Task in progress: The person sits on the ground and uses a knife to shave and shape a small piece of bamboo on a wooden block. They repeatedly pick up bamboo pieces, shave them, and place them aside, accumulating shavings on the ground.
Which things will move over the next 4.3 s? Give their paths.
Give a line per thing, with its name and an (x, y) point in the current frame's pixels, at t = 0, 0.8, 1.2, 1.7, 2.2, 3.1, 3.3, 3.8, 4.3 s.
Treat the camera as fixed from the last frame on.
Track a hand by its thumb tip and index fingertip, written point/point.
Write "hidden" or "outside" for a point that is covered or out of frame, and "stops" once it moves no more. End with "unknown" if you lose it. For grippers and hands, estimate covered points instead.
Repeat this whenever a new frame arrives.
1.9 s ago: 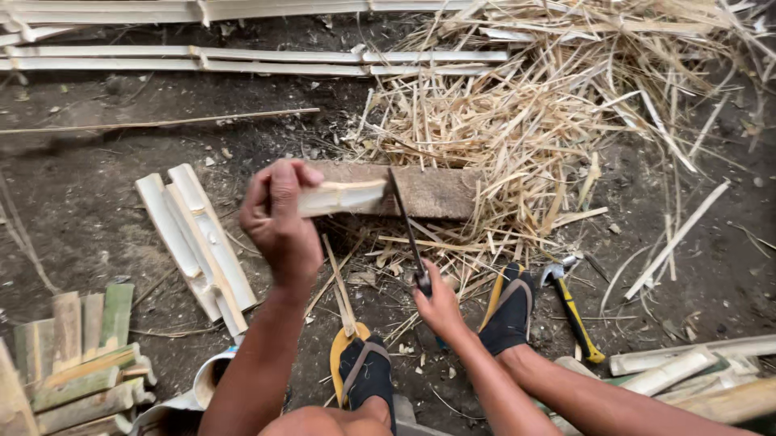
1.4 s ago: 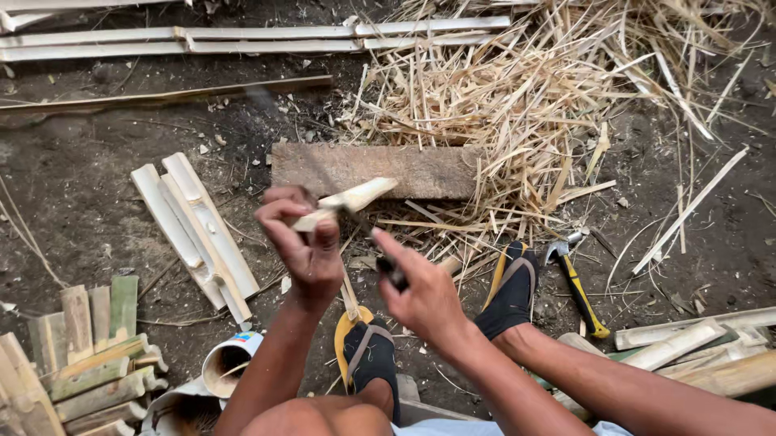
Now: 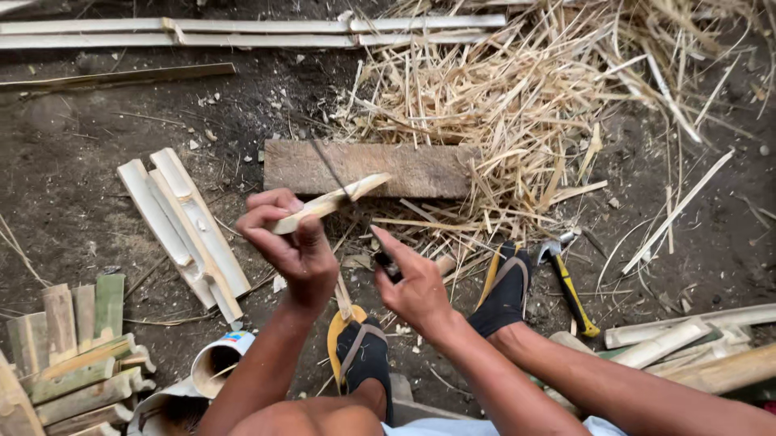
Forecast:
long-bladed knife: (354, 206) (392, 182) (401, 184) (395, 187) (400, 189) (178, 302) (128, 327) (246, 250) (370, 209)
short split bamboo piece: (330, 202) (326, 204) (319, 197) (314, 197) (307, 196) (15, 324) (11, 386) (50, 384) (50, 384)
short split bamboo piece: (195, 246) (195, 246) (195, 246) (195, 246) (195, 246) (195, 246) (195, 246) (195, 246) (213, 180)
left hand: (311, 221)/(283, 213) (302, 214)/(277, 211) (270, 199)/(254, 199) (268, 194)/(253, 206) (278, 180)/(253, 188) (86, 355)/(36, 358) (57, 382)/(21, 385) (233, 236)/(207, 238) (258, 201)/(254, 190)
right hand: (375, 267)/(374, 220) (412, 230)/(410, 200) (417, 230)/(417, 202) (407, 234)/(410, 203) (419, 237)/(424, 213) (242, 326)/(233, 306) (201, 347)/(190, 324) (278, 293)/(282, 279) (374, 260)/(377, 247)

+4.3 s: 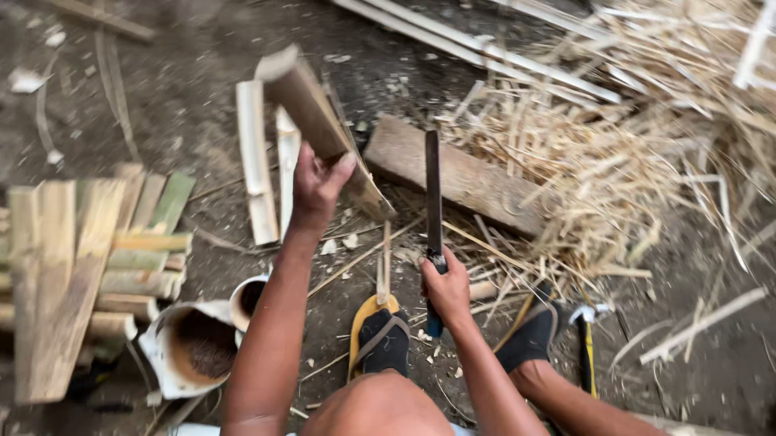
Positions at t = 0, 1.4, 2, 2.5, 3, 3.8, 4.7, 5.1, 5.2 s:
long-bladed knife: (434, 212) (442, 161) (426, 173) (418, 191) (401, 177) (426, 175) (433, 198) (455, 198) (455, 202)
short split bamboo piece: (325, 131) (469, 185) (467, 183) (452, 179) (452, 181) (474, 192) (449, 193) (436, 159) (438, 157)
left hand: (349, 165)/(347, 155) (443, 174)/(443, 162) (428, 198)/(418, 186) (410, 191)/(402, 180) (411, 185)/(404, 171) (434, 223)/(425, 215) (403, 210)/(390, 196) (390, 122)/(373, 118) (394, 115)/(370, 121)
right hand: (421, 260)/(425, 249) (442, 234)/(458, 224) (437, 255)/(450, 237) (429, 263)/(441, 248) (429, 260)/(438, 244) (445, 267)/(457, 248) (439, 253)/(452, 238) (455, 252)/(468, 240) (453, 263)/(465, 251)

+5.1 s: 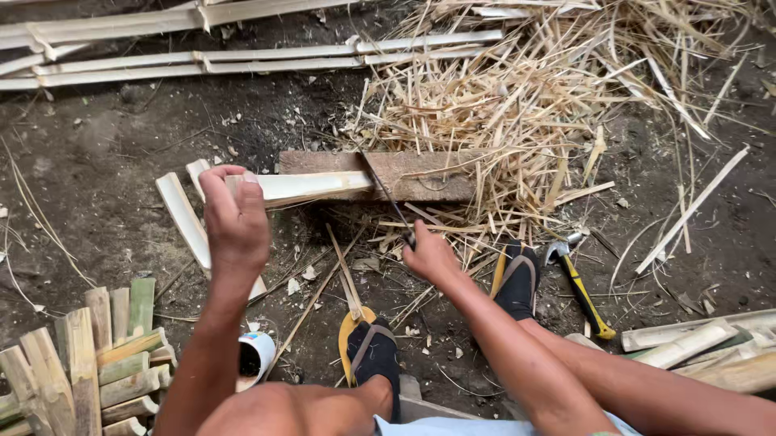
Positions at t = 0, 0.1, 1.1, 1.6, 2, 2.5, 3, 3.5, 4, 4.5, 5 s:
long-bladed knife: (388, 200) (389, 204) (368, 190) (427, 223) (358, 190) (376, 190) (359, 191) (364, 215) (372, 214) (400, 188) (397, 185)
short split bamboo piece: (301, 187) (303, 184) (364, 195) (376, 197) (379, 204) (374, 216) (361, 208) (364, 224) (357, 220) (359, 213) (350, 207)
left hand: (246, 175)/(240, 175) (247, 167)/(239, 178) (341, 138)/(332, 155) (354, 189)/(349, 185) (353, 226)/(352, 225) (349, 230)/(346, 235) (341, 219)/(341, 220) (335, 244)/(332, 246) (325, 245)/(324, 247) (325, 242)/(319, 239) (332, 229)/(309, 231)
right hand: (409, 247)/(418, 232) (410, 258)/(418, 243) (377, 252)/(385, 250) (435, 269)/(443, 259) (408, 260)/(416, 241) (408, 252)/(414, 236) (403, 259)/(408, 242) (407, 271)/(410, 248) (399, 245)/(400, 230) (416, 231)/(422, 218) (421, 234)/(424, 221)

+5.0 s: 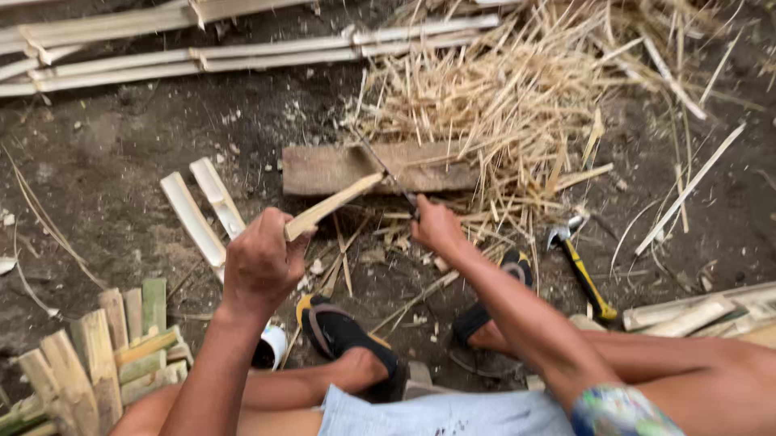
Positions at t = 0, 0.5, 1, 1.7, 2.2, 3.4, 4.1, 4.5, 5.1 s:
long-bladed knife: (388, 173) (385, 186) (386, 193) (386, 182) (398, 195) (343, 177) (336, 171) (341, 174) (380, 176)
short split bamboo piece: (331, 203) (329, 204) (325, 198) (339, 167) (330, 157) (323, 171) (335, 172) (335, 180) (321, 176)
left hand: (313, 227)/(290, 230) (319, 219)/(295, 224) (315, 203)/(293, 209) (322, 164)/(313, 168) (321, 123)/(310, 119) (322, 170)/(296, 159) (312, 164)/(288, 170) (320, 188)/(294, 188) (301, 176)/(282, 178)
right hand: (414, 224)/(418, 209) (405, 227)/(410, 209) (405, 240)/(409, 230) (394, 236)/(404, 219) (416, 247)/(424, 236) (381, 244)/(387, 231) (372, 242)/(380, 227) (381, 251)/(387, 232) (390, 224)/(400, 212)

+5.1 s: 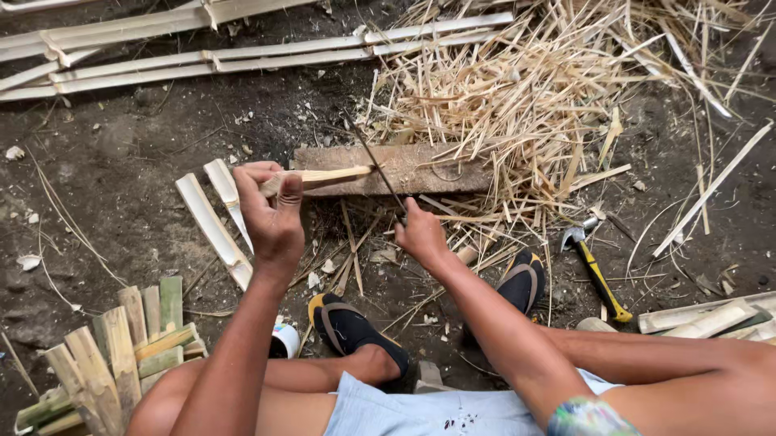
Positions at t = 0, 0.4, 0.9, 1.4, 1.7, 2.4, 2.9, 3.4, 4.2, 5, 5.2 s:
long-bladed knife: (382, 177) (393, 180) (399, 181) (467, 175) (421, 172) (378, 165) (407, 157) (394, 175) (395, 169) (368, 153) (353, 150)
short split bamboo piece: (315, 179) (316, 173) (323, 174) (353, 223) (340, 122) (353, 145) (345, 148) (348, 149) (344, 153) (349, 158) (351, 154)
left hand: (294, 181)/(278, 182) (291, 171)/(271, 176) (295, 170)/(282, 174) (359, 220)/(365, 222) (367, 162)/(367, 146) (296, 129)/(316, 148) (294, 129)/(314, 150) (294, 131)/(315, 151) (293, 140)/(315, 154) (325, 153)/(323, 167) (329, 152)/(325, 166)
right hand: (393, 224)/(403, 212) (403, 229)/(412, 213) (412, 223)/(422, 208) (447, 218)/(455, 216) (421, 225)/(430, 218) (391, 202)/(398, 191) (422, 202)/(433, 187) (417, 222)/(422, 210) (416, 225)/(425, 210) (398, 215)/(405, 201) (390, 221)/(399, 207)

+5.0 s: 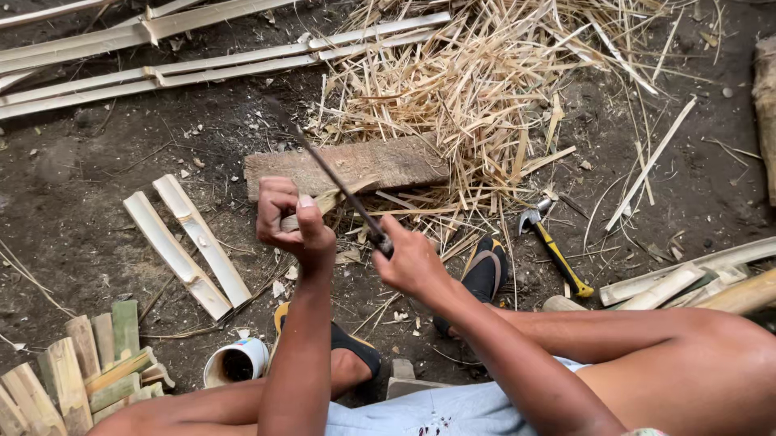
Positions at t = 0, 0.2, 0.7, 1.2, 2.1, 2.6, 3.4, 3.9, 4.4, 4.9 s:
long-bladed knife: (343, 191) (327, 190) (341, 198) (331, 198) (353, 195) (387, 212) (390, 193) (375, 183) (389, 192) (372, 190)
short split bamboo piece: (325, 202) (327, 198) (317, 203) (311, 202) (305, 197) (310, 194) (306, 183) (316, 179) (316, 183) (288, 182)
left hand: (299, 200)/(297, 212) (303, 199)/(299, 212) (286, 193)/(289, 207) (273, 192)/(281, 207) (257, 178)/(269, 192) (280, 179)/(280, 171) (269, 171)/(264, 164) (310, 166)/(293, 167) (293, 167)/(281, 168) (249, 169)/(245, 172)
right hand: (380, 253)/(385, 238) (372, 262)/(380, 247) (387, 251)/(386, 236) (379, 255)/(384, 235) (391, 248)/(399, 230) (398, 266)/(406, 255) (403, 238)/(412, 222) (397, 234)/(405, 216) (411, 239)/(417, 227) (401, 247)/(406, 235)

